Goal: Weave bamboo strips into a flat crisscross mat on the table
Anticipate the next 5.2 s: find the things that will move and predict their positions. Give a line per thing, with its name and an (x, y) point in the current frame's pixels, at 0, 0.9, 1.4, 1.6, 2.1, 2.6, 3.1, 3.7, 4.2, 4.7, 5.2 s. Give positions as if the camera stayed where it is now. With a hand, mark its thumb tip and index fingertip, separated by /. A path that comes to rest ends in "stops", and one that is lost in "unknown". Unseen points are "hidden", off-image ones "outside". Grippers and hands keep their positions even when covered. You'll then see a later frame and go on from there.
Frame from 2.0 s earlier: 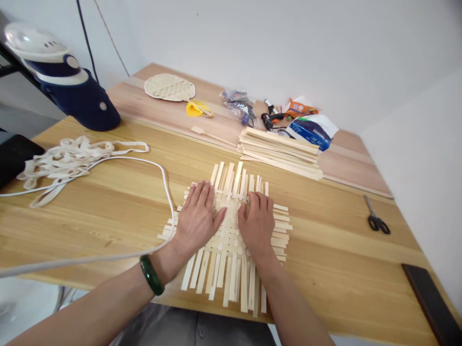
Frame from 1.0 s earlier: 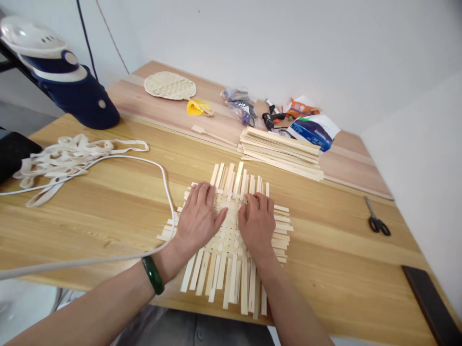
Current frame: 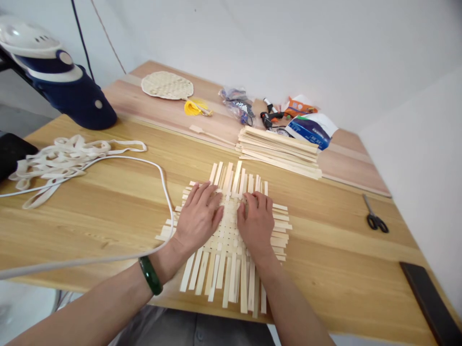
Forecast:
left hand: (221, 206)/(222, 195) (244, 214)/(249, 200) (249, 216)/(252, 193) (249, 217)/(252, 192) (250, 217)/(254, 195) (250, 216)/(256, 199) (250, 216)/(255, 191) (221, 191)/(230, 189) (222, 201)/(222, 187) (223, 203)/(225, 193) (223, 200)/(224, 195)
right hand: (245, 203)/(243, 195) (273, 209)/(269, 200) (271, 209)/(267, 198) (269, 210)/(262, 199) (270, 210)/(261, 198) (270, 210)/(260, 199) (271, 210)/(263, 201) (276, 208)/(271, 202) (237, 204)/(233, 197) (233, 202)/(229, 198) (234, 202)/(229, 198)

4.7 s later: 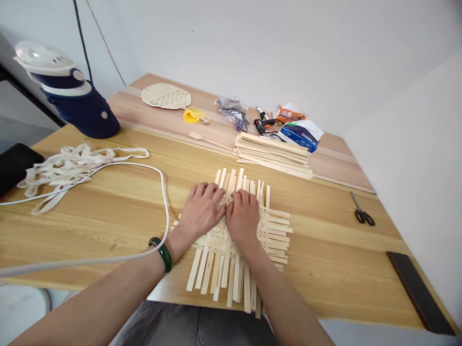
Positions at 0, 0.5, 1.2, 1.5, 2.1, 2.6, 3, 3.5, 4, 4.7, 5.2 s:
left hand: (224, 204)/(225, 194) (224, 201)/(224, 196) (222, 201)/(225, 197) (217, 212)/(221, 204) (217, 216)/(219, 204) (217, 218)/(220, 205) (217, 218)/(220, 206) (216, 218)/(220, 209) (206, 222)/(209, 209) stops
right hand: (233, 202)/(229, 199) (234, 202)/(229, 199) (272, 206)/(266, 204) (262, 211)/(255, 209) (252, 204)/(256, 206) (253, 203)/(252, 208) (254, 203)/(253, 209) (235, 196)/(234, 202) (215, 196)/(215, 199) (207, 197)/(208, 200) (209, 197)/(209, 200)

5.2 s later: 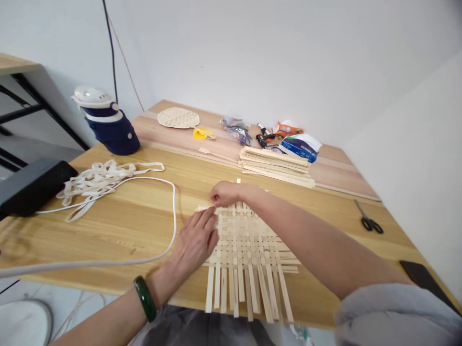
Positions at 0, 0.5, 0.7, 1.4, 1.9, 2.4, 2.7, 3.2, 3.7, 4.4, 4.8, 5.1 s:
woven bamboo strip mat: (238, 241) (238, 240) (239, 240) (236, 248) stops
left hand: (215, 228)/(219, 218) (215, 228)/(218, 217) (215, 227)/(217, 210) (253, 245)/(245, 216) (254, 246)/(245, 216) (254, 246)/(245, 216) (254, 246)/(245, 216) (254, 245)/(246, 217) (254, 246)/(246, 218) (250, 246)/(248, 222) stops
right hand: (218, 205)/(218, 208) (242, 186)/(238, 189) (273, 209)/(268, 207) (265, 221)/(264, 222) (263, 219)/(263, 222) (264, 218)/(265, 224) (265, 219)/(265, 221) (264, 219)/(264, 221) (267, 220)/(264, 217) (250, 215)/(253, 212) (258, 202)/(259, 207) (271, 217)/(267, 215)

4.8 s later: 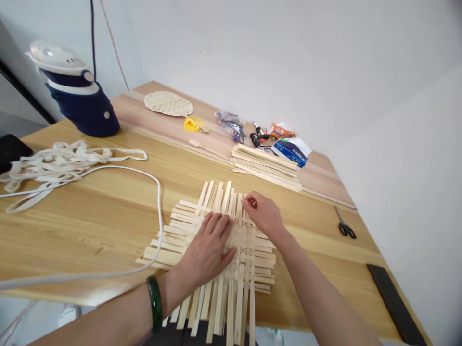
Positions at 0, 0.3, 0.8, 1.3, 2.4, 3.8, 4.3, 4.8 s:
woven bamboo strip mat: (221, 252) (221, 251) (220, 253) (220, 252) (221, 253) (219, 242) stops
left hand: (235, 248)/(235, 223) (236, 247)/(236, 220) (241, 242)/(241, 216) (244, 243)/(242, 212) (251, 253)/(244, 213) (207, 235)/(204, 210) stops
right hand: (246, 203)/(247, 208) (258, 219)/(254, 217) (252, 225)/(247, 219) (253, 224)/(247, 219) (255, 226)/(247, 219) (254, 219)/(247, 216) stops

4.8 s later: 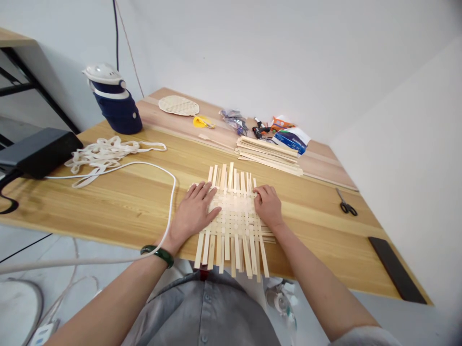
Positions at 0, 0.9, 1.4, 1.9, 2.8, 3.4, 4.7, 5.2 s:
woven bamboo strip mat: (230, 212) (229, 211) (230, 213) (230, 214) (239, 206) (238, 205) (243, 206) (242, 208)
left hand: (219, 207)/(216, 190) (218, 205)/(216, 189) (219, 205)/(216, 189) (220, 205)/(217, 188) (240, 215)/(246, 198) (206, 192)/(218, 183) (242, 198)/(240, 182) (243, 194)/(238, 182)
right hand: (259, 196)/(252, 194) (259, 196)/(252, 193) (259, 196)/(252, 192) (258, 195)/(251, 191) (266, 186)/(261, 183) (267, 186)/(261, 183) (252, 187)/(247, 182) (249, 191)/(243, 183)

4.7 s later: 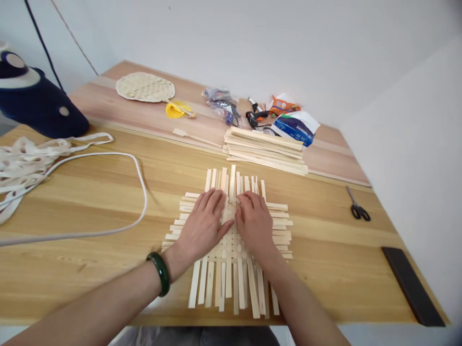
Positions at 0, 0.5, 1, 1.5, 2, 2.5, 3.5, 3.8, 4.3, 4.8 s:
left hand: (231, 220)/(228, 197) (232, 214)/(226, 197) (232, 213)/(228, 198) (232, 212)/(228, 199) (230, 212)/(228, 202) (231, 212)/(228, 198) (215, 219)/(215, 200) stops
right hand: (244, 206)/(237, 197) (241, 208)/(233, 196) (241, 208)/(233, 195) (240, 209)/(233, 197) (240, 210)/(233, 201) (242, 210)/(234, 200) (239, 201)/(241, 206) (239, 201)/(242, 204) (237, 197)/(238, 203) (239, 196)/(237, 203)

